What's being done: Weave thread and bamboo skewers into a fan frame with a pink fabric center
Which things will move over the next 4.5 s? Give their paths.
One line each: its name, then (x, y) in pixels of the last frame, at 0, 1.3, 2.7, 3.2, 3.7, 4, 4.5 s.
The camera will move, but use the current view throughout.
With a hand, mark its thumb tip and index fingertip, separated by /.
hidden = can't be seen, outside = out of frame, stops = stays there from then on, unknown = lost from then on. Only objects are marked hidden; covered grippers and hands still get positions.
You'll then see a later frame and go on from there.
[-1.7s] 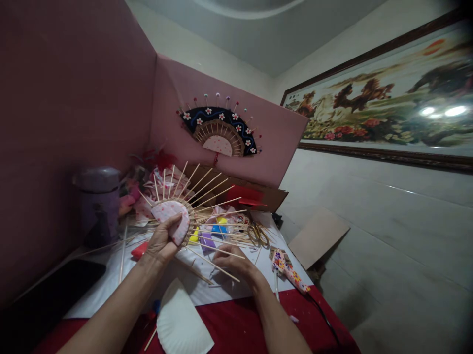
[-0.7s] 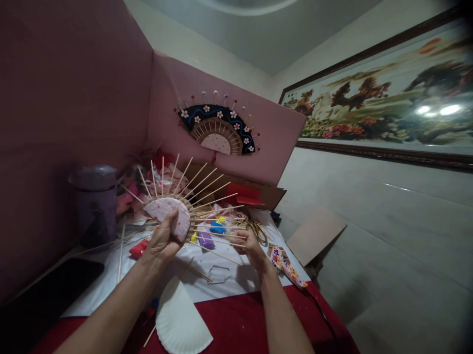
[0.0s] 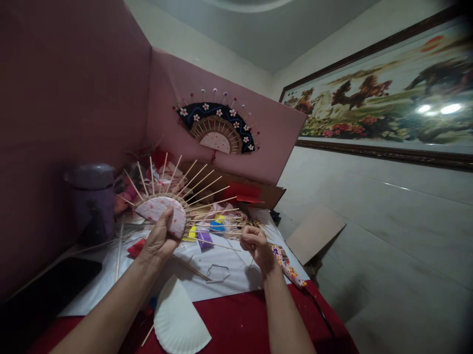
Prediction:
bamboo skewer fan frame with pink fabric center: (165, 210) (169, 212) (167, 212) (180, 212) (186, 206) (191, 205) (198, 212)
thin jute thread: (250, 264) (250, 263) (251, 260) (202, 258) (208, 264) (214, 258) (213, 266)
left hand: (175, 209)/(174, 207) (178, 209)/(178, 206) (178, 209)/(179, 207) (184, 207)/(193, 208) (194, 202)/(199, 204) (197, 200)/(202, 202) (216, 217)/(214, 217)
right hand: (243, 236)/(249, 242) (250, 237)/(256, 243) (241, 241)/(246, 245) (207, 273)/(209, 273) (217, 236)/(211, 232) (214, 234)/(212, 238) (210, 238)/(214, 248)

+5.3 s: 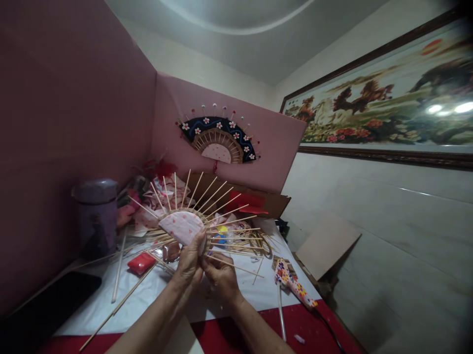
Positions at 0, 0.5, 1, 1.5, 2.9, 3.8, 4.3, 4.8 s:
bamboo skewer fan frame with pink fabric center: (184, 224) (186, 224) (188, 222) (187, 220) (184, 220) (188, 219) (199, 225) (201, 224)
thin jute thread: (207, 290) (208, 289) (211, 286) (210, 286) (222, 269) (214, 289) hidden hidden
left hand: (206, 232)/(204, 231) (205, 227)/(207, 229) (208, 227)/(212, 228) (213, 233)/(212, 233) (212, 228)/(210, 228) (216, 229)/(222, 234) (218, 231)/(223, 237) (215, 231)/(217, 233)
right hand: (201, 260)/(202, 270) (208, 252)/(206, 257) (215, 245)/(217, 252) (219, 248)/(220, 255) (227, 295)/(228, 308) (213, 247)/(214, 246) (222, 256)/(218, 259) (213, 265)/(217, 275)

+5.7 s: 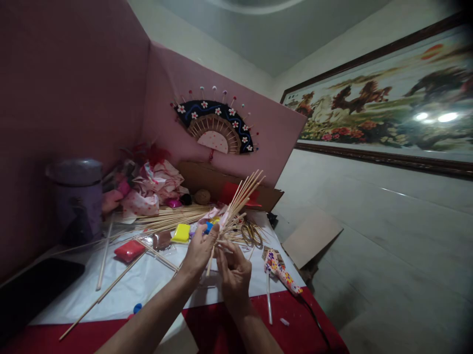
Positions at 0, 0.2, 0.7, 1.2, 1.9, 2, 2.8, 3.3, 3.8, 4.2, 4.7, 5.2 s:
bamboo skewer fan frame with pink fabric center: (225, 218) (235, 226) (242, 232) (220, 219) (207, 232) (209, 234) (211, 234) (213, 235) stops
thin jute thread: (208, 284) (207, 280) (205, 272) (202, 275) hidden hidden hidden hidden (193, 285) (194, 281) stops
left hand: (221, 228)/(219, 232) (224, 241)/(221, 247) (220, 229)/(220, 223) (206, 218)/(209, 216) (187, 232)/(186, 234) (189, 236)/(187, 235) (196, 235)/(193, 234) (198, 235)/(195, 234) (192, 234)/(192, 233) (196, 233)/(195, 235) stops
right hand: (219, 250)/(215, 242) (219, 247)/(215, 239) (214, 249)/(209, 243) (201, 233)/(198, 233) (188, 241)/(187, 239) (189, 241)/(188, 238) (194, 233)/(195, 238) (197, 230)/(197, 236) (198, 232)/(197, 234) stops

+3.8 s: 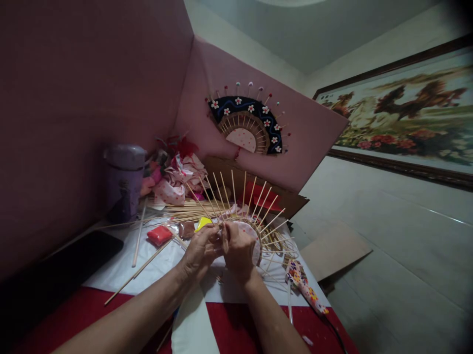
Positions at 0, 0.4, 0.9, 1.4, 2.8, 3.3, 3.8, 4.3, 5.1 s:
bamboo skewer fan frame with pink fabric center: (241, 231) (243, 231) (243, 232) (242, 231) (233, 214) (226, 209) (220, 204) (218, 204) (216, 205)
thin jute thread: (219, 279) (220, 275) (220, 275) (220, 276) (233, 265) (228, 261) (218, 252) (215, 252) (214, 253)
left hand: (221, 228)/(219, 228) (225, 228)/(222, 230) (226, 229)/(224, 231) (227, 228)/(225, 229) (211, 212)/(211, 213) (205, 209)/(204, 206) (201, 207)/(200, 204) (199, 207)/(198, 204) (197, 208)/(196, 205)
right hand: (225, 227)/(223, 229) (227, 230)/(225, 230) (227, 230)/(226, 228) (228, 229)/(227, 229) (282, 247)/(275, 247) (267, 235)/(273, 231) (263, 225)/(259, 224) (258, 224)/(254, 224) (249, 219)/(255, 217)

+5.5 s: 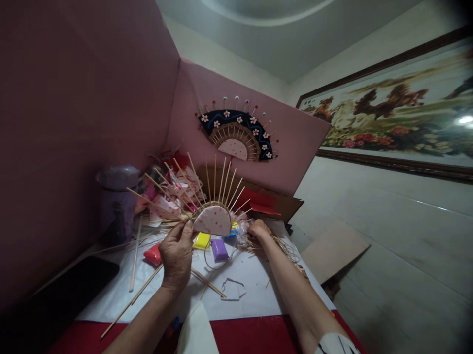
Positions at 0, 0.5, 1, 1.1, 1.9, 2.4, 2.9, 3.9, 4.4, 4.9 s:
bamboo skewer fan frame with pink fabric center: (213, 216) (214, 216) (219, 222) (219, 223) (212, 226) (217, 229) (225, 229) (229, 227) stops
thin jute thread: (214, 267) (213, 269) (215, 273) (215, 275) (211, 276) (209, 280) (211, 280) (216, 278) stops
small dark thread snips: hidden (258, 241) (256, 249) (257, 253) (276, 254) (291, 256) (212, 239) (214, 234) stops
left hand: (193, 222)/(194, 222) (192, 221)/(193, 224) (196, 222)/(196, 226) (196, 223)/(197, 226) (190, 219)/(189, 227) (196, 223)/(195, 228) (206, 227)/(205, 232) (209, 228)/(210, 226) stops
right hand: (248, 229)/(253, 228) (250, 228)/(252, 231) (263, 249)/(260, 245) (268, 249)/(265, 247) unknown

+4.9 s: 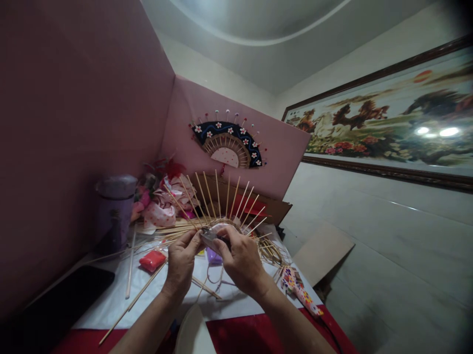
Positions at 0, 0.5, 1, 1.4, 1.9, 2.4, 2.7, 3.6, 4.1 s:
right hand: (217, 240)/(216, 236) (212, 240)/(211, 237) (210, 239)/(210, 245) stops

